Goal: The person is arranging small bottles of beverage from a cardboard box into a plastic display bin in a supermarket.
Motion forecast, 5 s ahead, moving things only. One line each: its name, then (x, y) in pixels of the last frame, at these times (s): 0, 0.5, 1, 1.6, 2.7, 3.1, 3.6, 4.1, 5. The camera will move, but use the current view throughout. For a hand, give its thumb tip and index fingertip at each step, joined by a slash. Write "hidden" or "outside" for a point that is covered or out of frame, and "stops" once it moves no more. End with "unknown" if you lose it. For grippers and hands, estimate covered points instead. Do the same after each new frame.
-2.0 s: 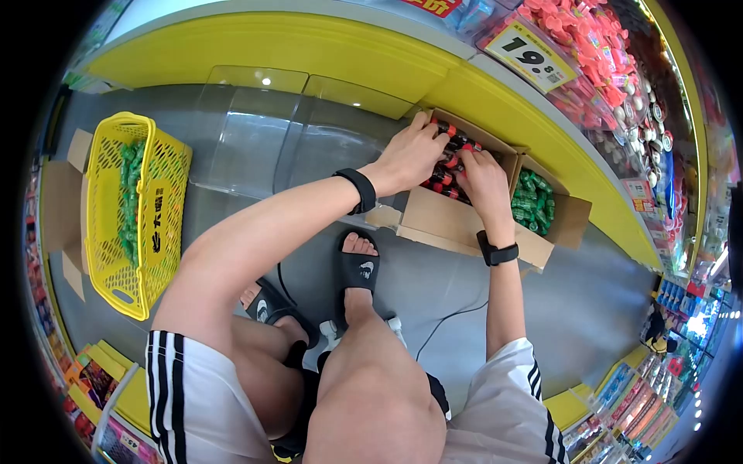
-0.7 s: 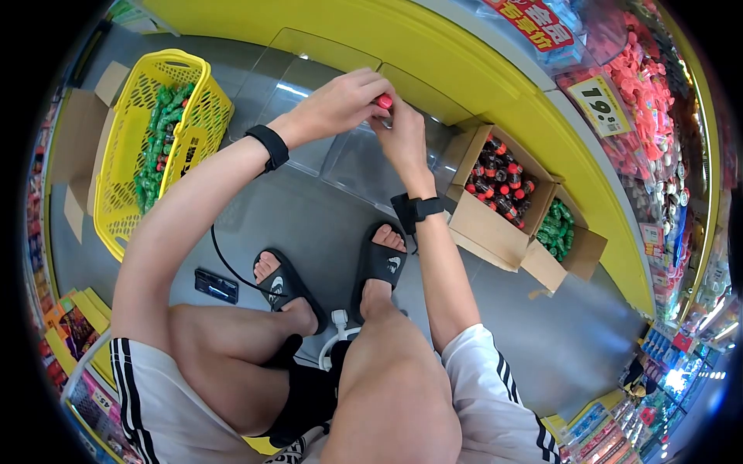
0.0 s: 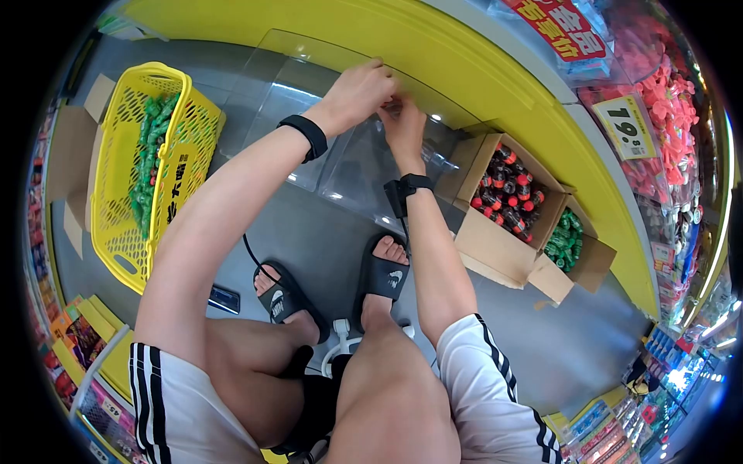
small cola bottle with red cap: (391, 104) (385, 104) (384, 104) (386, 102) (383, 94) stops
left hand: (382, 93)/(383, 86) (374, 91)/(373, 92) (376, 93)/(375, 92) (370, 92)/(376, 92) (409, 108)/(417, 100) (475, 184)/(476, 179) (481, 201)/(482, 199) (480, 188)/(481, 190) (484, 187)/(490, 184)
right hand: (378, 103)/(388, 95) (374, 102)/(381, 96) (376, 100)/(383, 97) (377, 97)/(384, 97) (407, 135)/(417, 132) (479, 198)/(486, 189) (507, 214)/(508, 196) (503, 215)/(504, 197) (500, 209)/(505, 195)

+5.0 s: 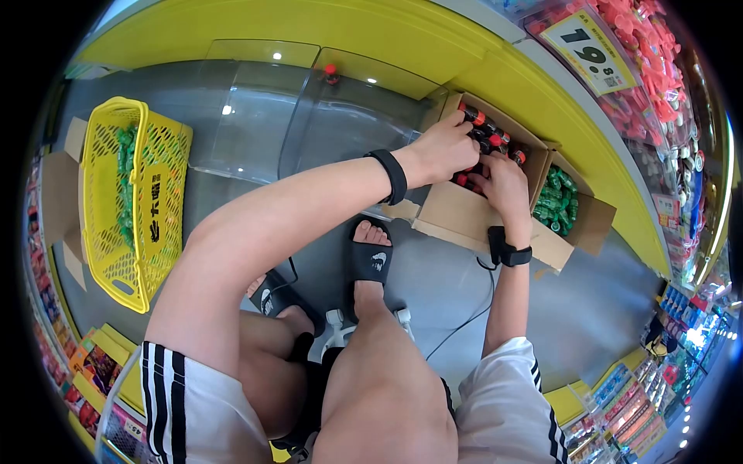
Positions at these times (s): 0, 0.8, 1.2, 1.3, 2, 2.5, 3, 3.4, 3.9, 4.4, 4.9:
small cola bottle with red cap: hidden (462, 158) (443, 167) (436, 164) (403, 141) (365, 122) (336, 100) (336, 87) (343, 85) stops
left hand: (451, 153)/(457, 150) (436, 160)/(451, 144) (432, 180)/(435, 146) (435, 183)/(437, 148) (411, 148)/(408, 128) (377, 122)/(369, 103) (336, 95)/(336, 77) (331, 83)/(335, 72) (331, 77)/(337, 73) (336, 78)/(339, 74) (336, 78)/(340, 74)
right hand: (474, 175)/(478, 159) (475, 171)/(484, 159) (461, 159)/(467, 145) (451, 160)/(456, 144) (401, 164)/(415, 136) (363, 160)/(377, 145) (337, 111)/(348, 101) (330, 92)/(344, 85) (338, 85)/(345, 77) stops

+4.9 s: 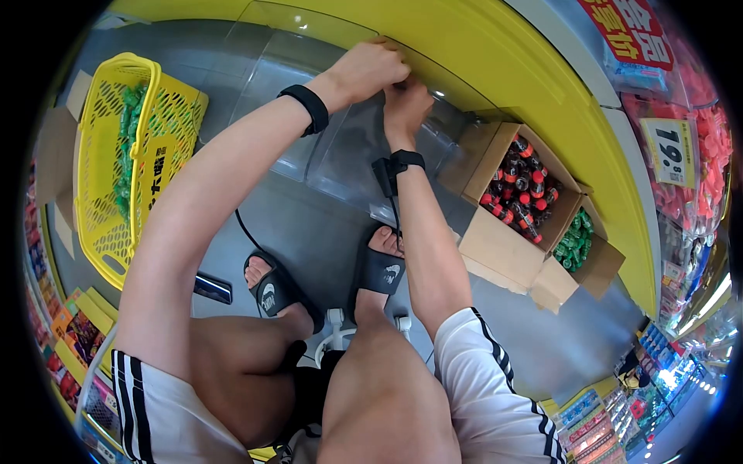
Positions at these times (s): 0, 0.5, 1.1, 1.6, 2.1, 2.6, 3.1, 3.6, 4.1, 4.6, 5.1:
small cola bottle with red cap: hidden hidden hidden hidden hidden hidden hidden hidden (554, 196) (547, 196) (534, 186)
left hand: (388, 72)/(393, 69) (388, 74)/(394, 69) (387, 73)/(395, 69) (386, 75)/(392, 72) (385, 78)/(388, 75) (452, 105)/(429, 102) (487, 211)/(495, 192) (504, 194)/(508, 189) (529, 184)/(535, 177) (535, 191)/(547, 184) (534, 173)/(537, 166)
right hand: (388, 76)/(397, 76) (391, 79)/(398, 82) (386, 77)/(396, 79) (388, 76)/(398, 80) (389, 77)/(399, 81) (364, 156)/(361, 153) (496, 232)/(502, 217) (521, 227)/(534, 212) (547, 202)/(556, 182) (536, 197)/(546, 180) (525, 197)/(539, 183)

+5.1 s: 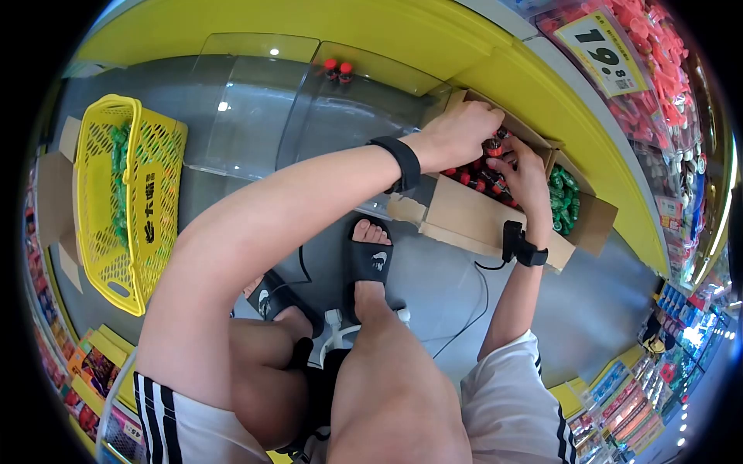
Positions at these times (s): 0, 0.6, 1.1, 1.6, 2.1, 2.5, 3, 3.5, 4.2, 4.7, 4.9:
small cola bottle with red cap: (493, 145) (427, 126) (363, 96) (357, 88) (363, 86) (363, 87) (358, 88) (360, 88) hidden hidden hidden
left hand: (487, 131)/(488, 123) (417, 106)/(419, 97) (355, 78)/(357, 67) (352, 73)/(356, 67) (358, 75)/(359, 72) (355, 77)/(355, 75) (353, 74)/(360, 69) (351, 75)/(358, 69) (352, 75)/(356, 70) (358, 72)/(365, 66) (358, 74)/(366, 66)
right hand: (489, 160)/(501, 144) (427, 146)/(438, 131) (351, 109)/(365, 99) (353, 87)/(361, 84) (355, 82)/(363, 80) (355, 83)/(362, 81) (346, 86)/(360, 78) (353, 83)/(363, 82) stops

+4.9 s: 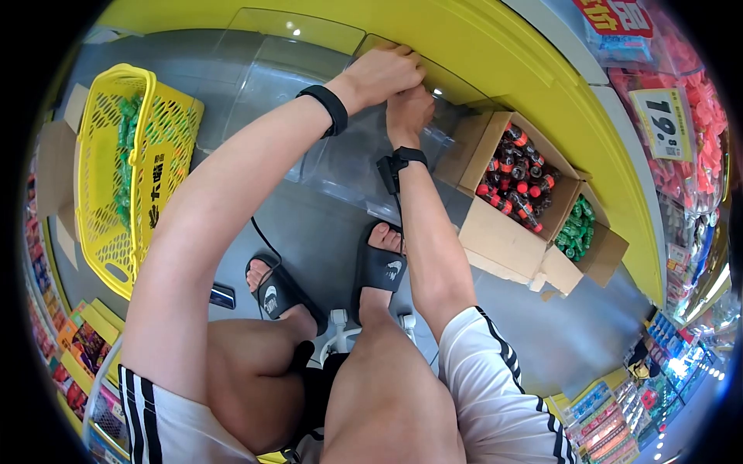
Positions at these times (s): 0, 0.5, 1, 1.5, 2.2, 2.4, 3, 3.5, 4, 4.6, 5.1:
small cola bottle with red cap: hidden hidden hidden hidden hidden hidden (539, 181) (537, 179) (519, 169) (453, 127) (411, 101)
left hand: (401, 75)/(410, 68) (431, 90)/(439, 79) (487, 168)/(495, 161) (519, 173)/(526, 170) (526, 180)/(529, 179) (524, 179)/(528, 179) (529, 182)/(533, 172) (515, 171)/(520, 159) (499, 166)/(501, 148) (433, 130)/(435, 106) (404, 109)/(403, 93)
right hand: (390, 84)/(400, 85) (354, 157)/(360, 154) (482, 212)/(482, 207) (537, 187)/(544, 173) (532, 172)/(531, 151) (533, 173)/(530, 151) (530, 180)/(531, 164) (531, 182)/(533, 166) (530, 177)/(536, 162) (467, 127)/(477, 112) (421, 97)/(421, 85)

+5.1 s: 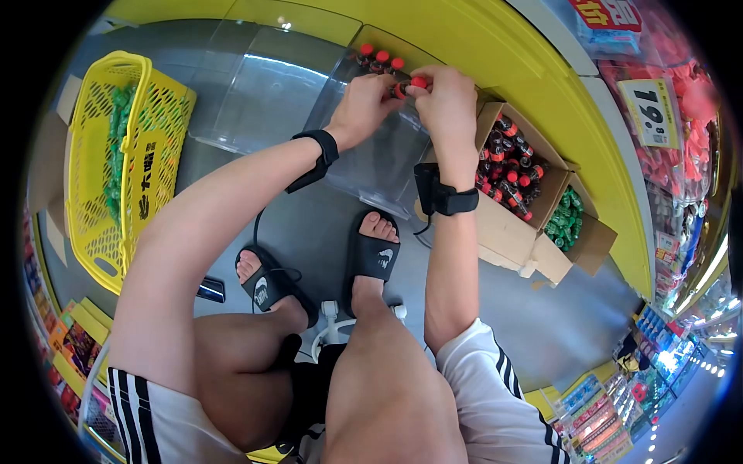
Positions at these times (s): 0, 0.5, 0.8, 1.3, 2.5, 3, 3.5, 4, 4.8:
small cola bottle with red cap: (405, 89) (407, 83) (407, 84) (408, 78) stops
left hand: (398, 97)/(397, 82) (401, 95)/(402, 78) (414, 98)/(404, 85) (404, 96)/(401, 81) (392, 94)/(389, 74) (391, 99)/(384, 83) (425, 120)/(436, 103) (477, 169)/(474, 160) (500, 183)/(507, 180)
right hand: (415, 86)/(415, 74) (413, 80)/(410, 68) (416, 79)/(411, 69) (414, 73)/(418, 61) (412, 73)/(418, 63) (412, 76)/(418, 65) (420, 86)/(421, 80) (503, 169)/(509, 156) (527, 214)/(532, 205)

